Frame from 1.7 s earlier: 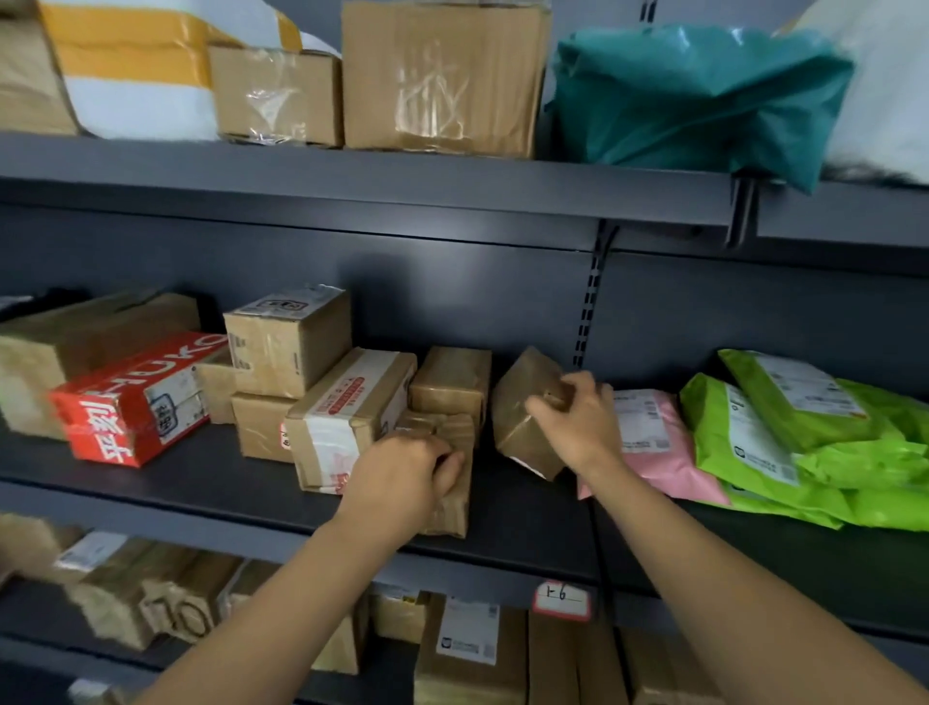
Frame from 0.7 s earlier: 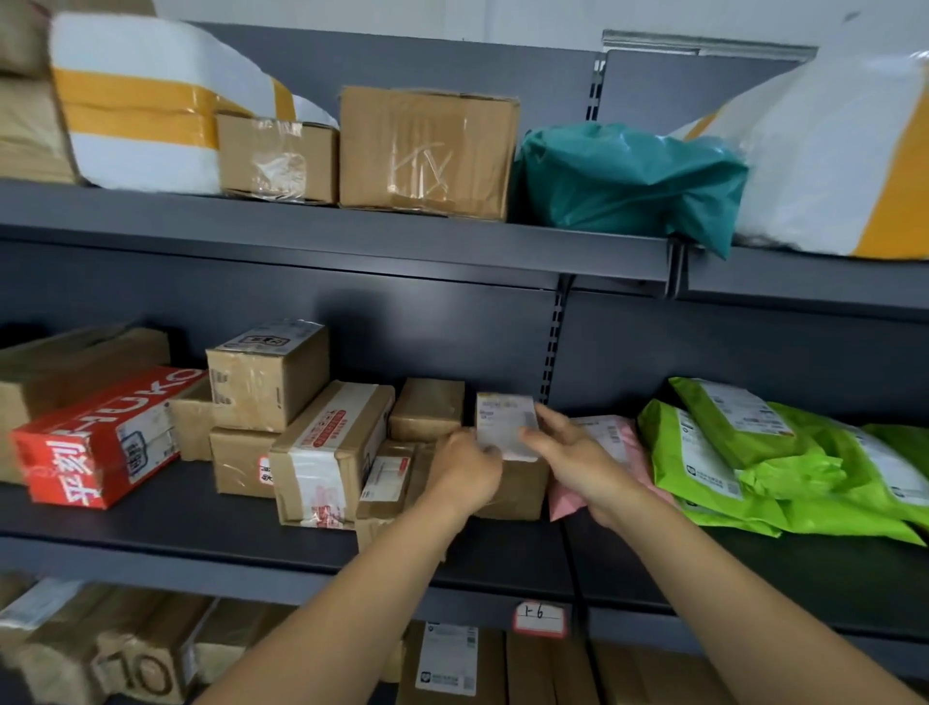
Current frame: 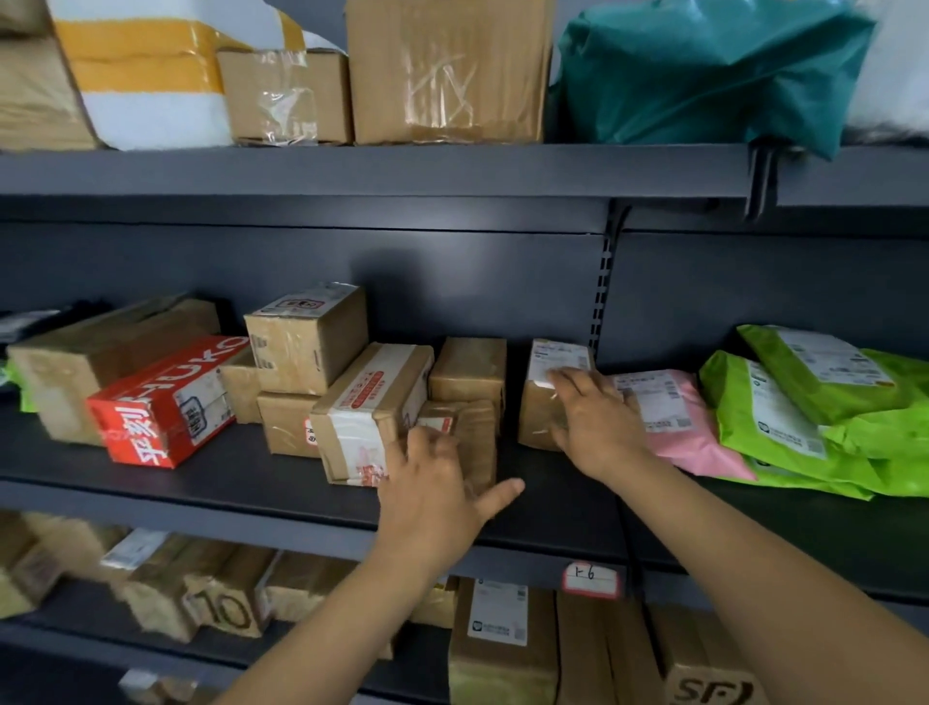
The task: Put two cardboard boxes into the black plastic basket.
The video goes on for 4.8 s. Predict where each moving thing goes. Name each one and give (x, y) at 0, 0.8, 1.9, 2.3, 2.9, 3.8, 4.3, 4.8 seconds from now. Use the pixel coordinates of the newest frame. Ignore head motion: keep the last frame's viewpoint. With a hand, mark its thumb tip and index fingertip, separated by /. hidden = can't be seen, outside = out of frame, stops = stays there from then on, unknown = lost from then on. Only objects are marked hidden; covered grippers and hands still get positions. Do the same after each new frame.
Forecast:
small cardboard box with white label: (553, 392) (567, 415) stops
narrow cardboard box with blue sticker: (459, 443) (531, 391) (588, 403) (608, 393) (678, 328) (717, 337) (730, 370) (690, 368)
small taped cardboard box: (469, 372) (469, 372) (469, 372) (469, 372) (483, 354) (506, 431) (514, 440) (512, 401)
left hand: (516, 478)/(450, 430) (434, 375)/(464, 373) (524, 457)/(509, 384) (540, 414)/(524, 368) (517, 378)/(485, 358) (469, 385)/(462, 377) (542, 483)/(455, 415) (499, 434)/(488, 365)
right hand: (550, 417)/(550, 362) (577, 341)/(562, 335) (623, 468)/(599, 374) (644, 446)/(635, 381) (652, 385)/(704, 358) (637, 379)/(684, 349) (633, 399)/(678, 366) (617, 396)/(669, 367)

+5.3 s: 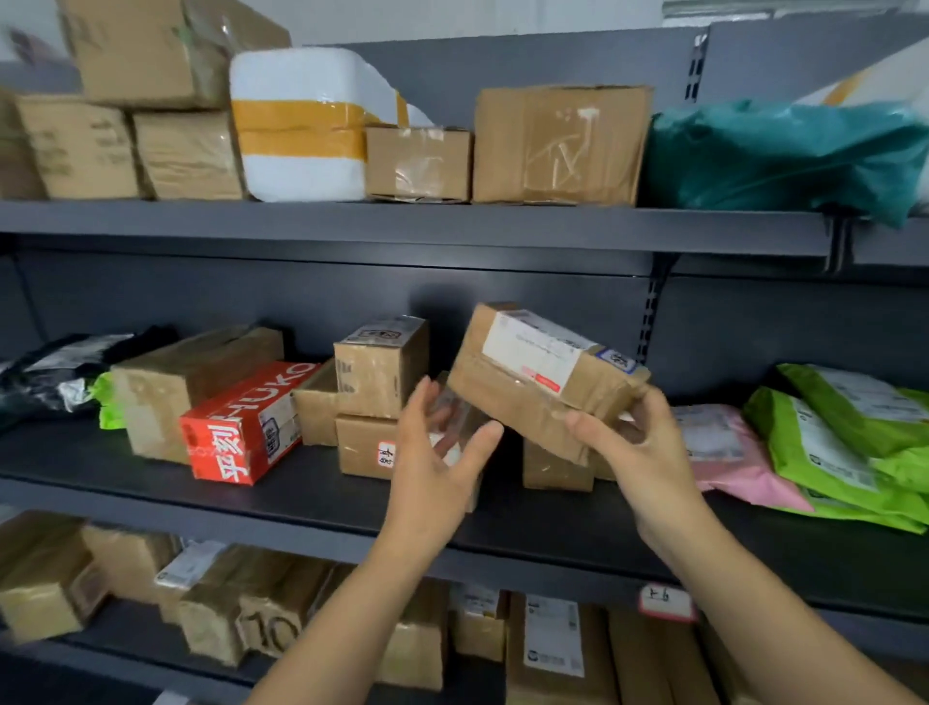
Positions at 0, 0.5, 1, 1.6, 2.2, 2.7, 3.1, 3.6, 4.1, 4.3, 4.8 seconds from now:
narrow cardboard box with blue sticker: (546, 378) (274, 434) (264, 481) outside hidden hidden hidden hidden hidden hidden hidden
cardboard box with red-and-white tape: (460, 443) (460, 443) (448, 436) outside hidden hidden hidden hidden hidden hidden hidden
left hand: (499, 427)/(433, 368) (259, 447)/(226, 412) (256, 498)/(210, 465) outside unknown
right hand: (559, 421)/(595, 380) (413, 434)/(481, 377) (398, 454)/(448, 411) outside unknown

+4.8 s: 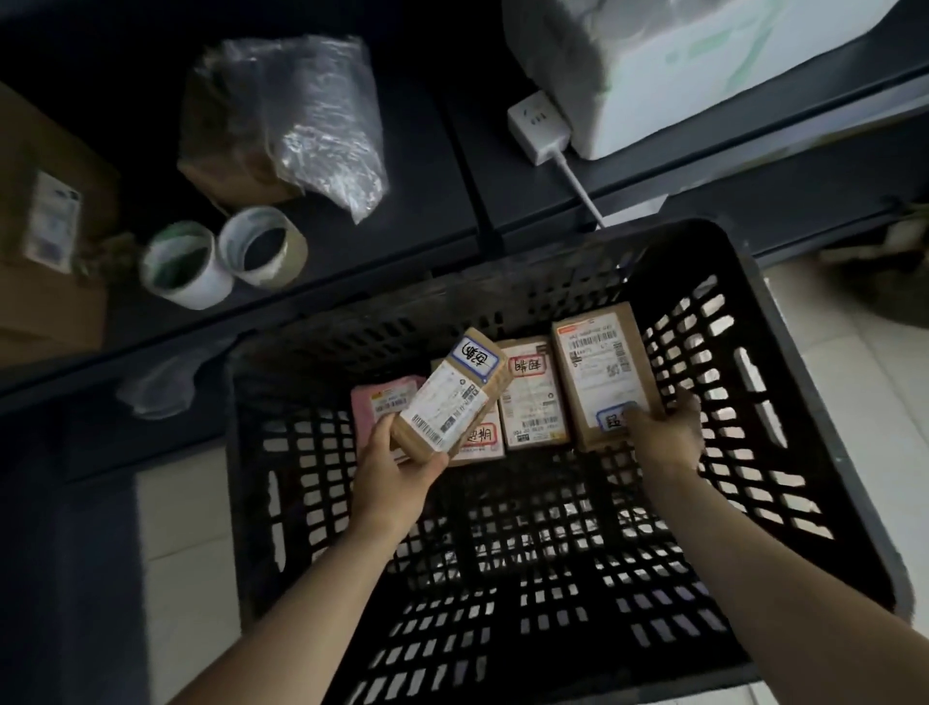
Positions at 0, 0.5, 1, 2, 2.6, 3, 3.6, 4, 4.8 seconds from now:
narrow cardboard box with blue sticker: (451, 397) (461, 450) (420, 452) (260, 477) hidden hidden hidden hidden hidden
left hand: (444, 455)/(408, 410) (413, 503)/(397, 423) (308, 493)/(283, 420) (60, 635)/(77, 557) unknown
right hand: (631, 406)/(679, 390) (507, 495)/(495, 373) (434, 502)/(473, 447) (275, 475)/(298, 434) unknown

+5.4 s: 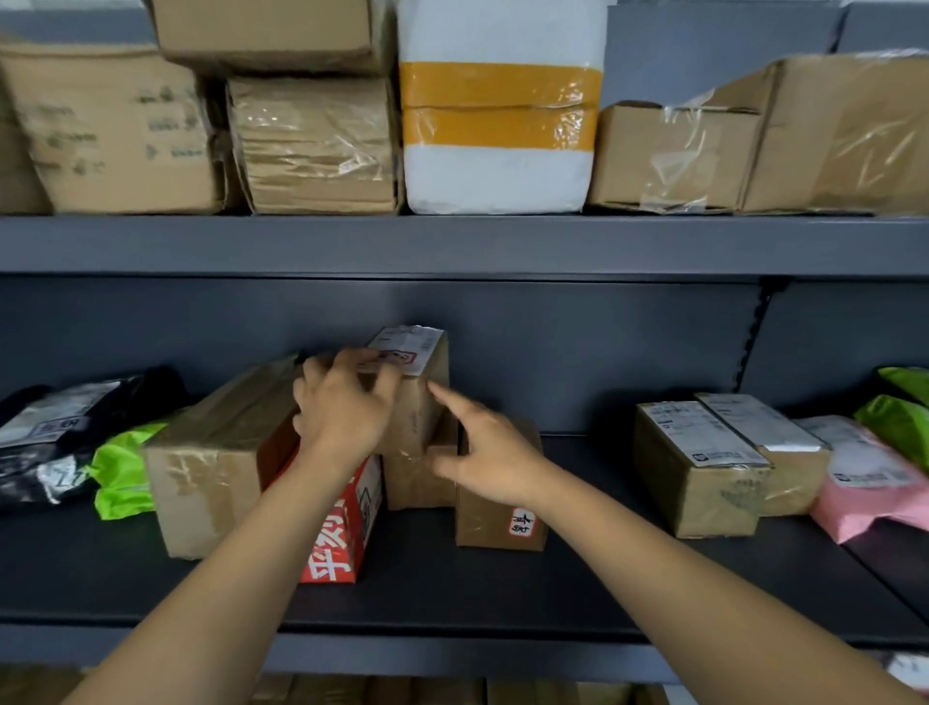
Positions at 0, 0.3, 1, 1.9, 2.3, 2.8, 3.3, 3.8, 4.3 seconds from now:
cardboard box with red sticker on its label: (405, 381) (405, 370) (408, 369) (406, 369) (404, 369) (415, 367) (439, 365) (308, 380) (341, 384)
small cardboard box marked 1-7: (501, 509) (498, 474) (556, 458) (544, 463) (550, 464) (610, 454) (630, 462) stops
small brown cardboard box: (421, 472) (421, 472) (421, 472) (421, 472) (421, 472) (421, 472) (421, 472) (414, 450) (481, 445)
left hand: (390, 361)/(369, 350) (444, 405)/(397, 352) (435, 405)/(395, 354) (436, 408)/(398, 355) (437, 407)/(398, 354) (450, 410)/(409, 354) (468, 431)/(412, 345) (325, 426)/(253, 357) (352, 423)/(284, 358)
right hand: (426, 458)/(428, 376) (452, 486)/(499, 442) (515, 481)/(554, 435) (520, 479)/(563, 408) (541, 489)/(583, 430) (594, 520)/(637, 471) (522, 449)/(543, 391) (376, 446)/(392, 401) (460, 461)/(495, 404)

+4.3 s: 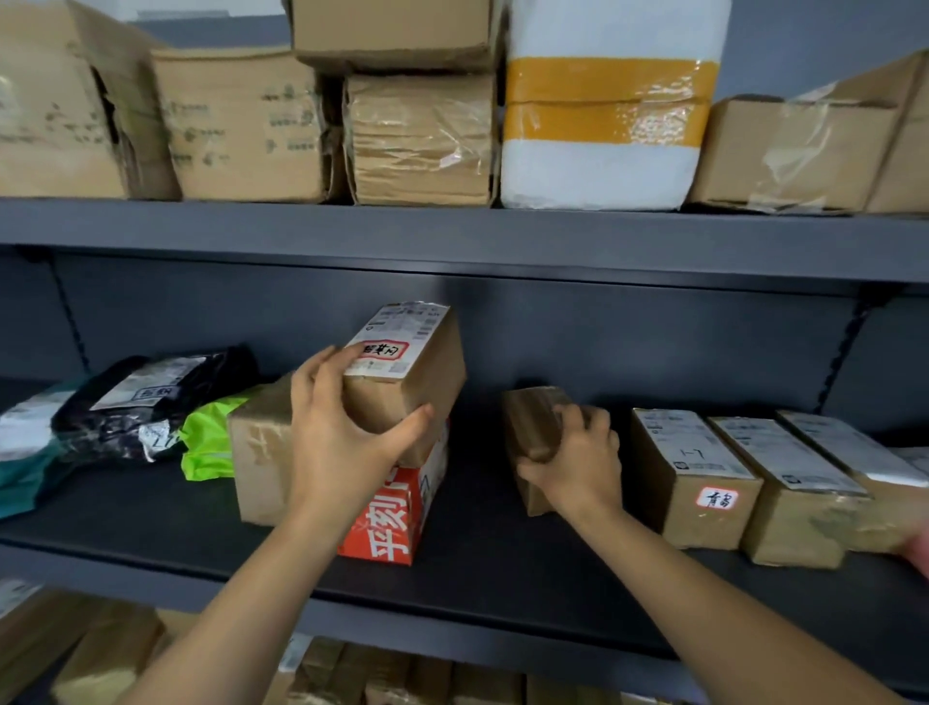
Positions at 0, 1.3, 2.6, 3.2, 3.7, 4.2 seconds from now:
cardboard box with red sticker on its label: (405, 374) (359, 342) (336, 367) (361, 375) outside hidden
small brown cardboard box: (540, 443) (589, 471) (589, 471) (589, 471) hidden hidden
red HUKO box: (395, 506) (370, 488) (388, 507) (434, 528) hidden hidden
left hand: (423, 410)/(364, 343) (379, 367)/(309, 303) (354, 401)/(289, 326) (384, 410)/(310, 337) outside/(886, 539) unknown
right hand: (518, 458)/(556, 404) (396, 499)/(402, 422) (402, 581)/(443, 465) (450, 562)/(543, 453) outside unknown

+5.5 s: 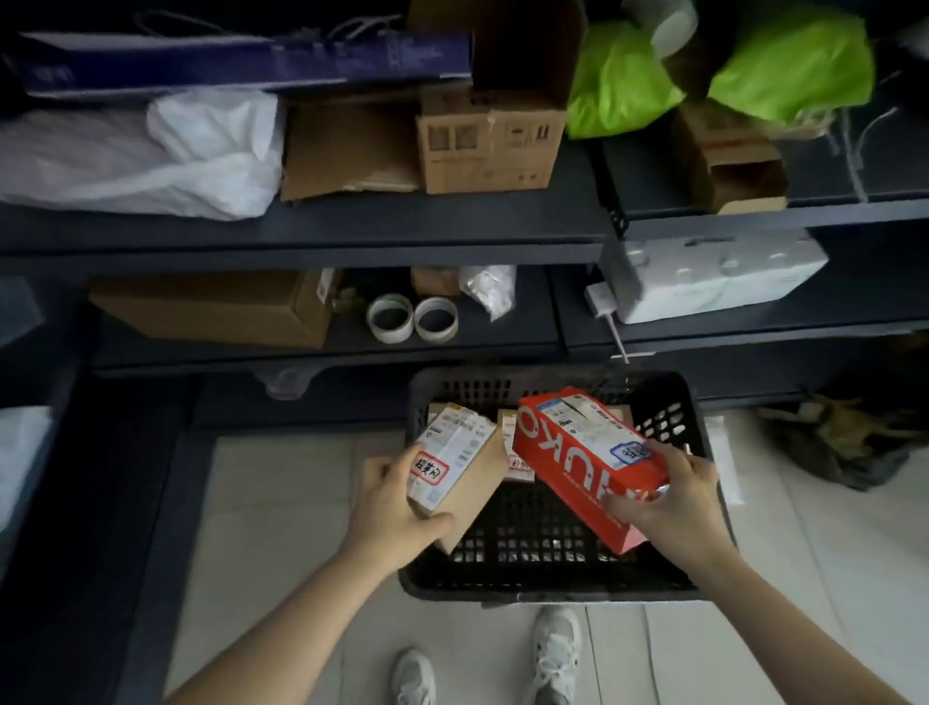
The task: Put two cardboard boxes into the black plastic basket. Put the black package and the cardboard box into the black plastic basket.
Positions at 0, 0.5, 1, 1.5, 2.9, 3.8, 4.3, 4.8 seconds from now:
cardboard box with red sticker on its label: (456, 471) (476, 506) (492, 510) (457, 516) (460, 519) outside hidden hidden
red HUKO box: (591, 464) (571, 493) (565, 521) (533, 509) (518, 516) hidden hidden hidden
left hand: (449, 517)/(419, 436) (490, 533)/(436, 490) (497, 506)/(472, 476) (458, 525)/(423, 500) (459, 523)/(460, 493) outside unknown
right hand: (600, 503)/(643, 438) (603, 530)/(604, 468) (591, 553)/(584, 491) (560, 538)/(557, 483) (549, 542)/(535, 487) (68, 503)/outside unknown

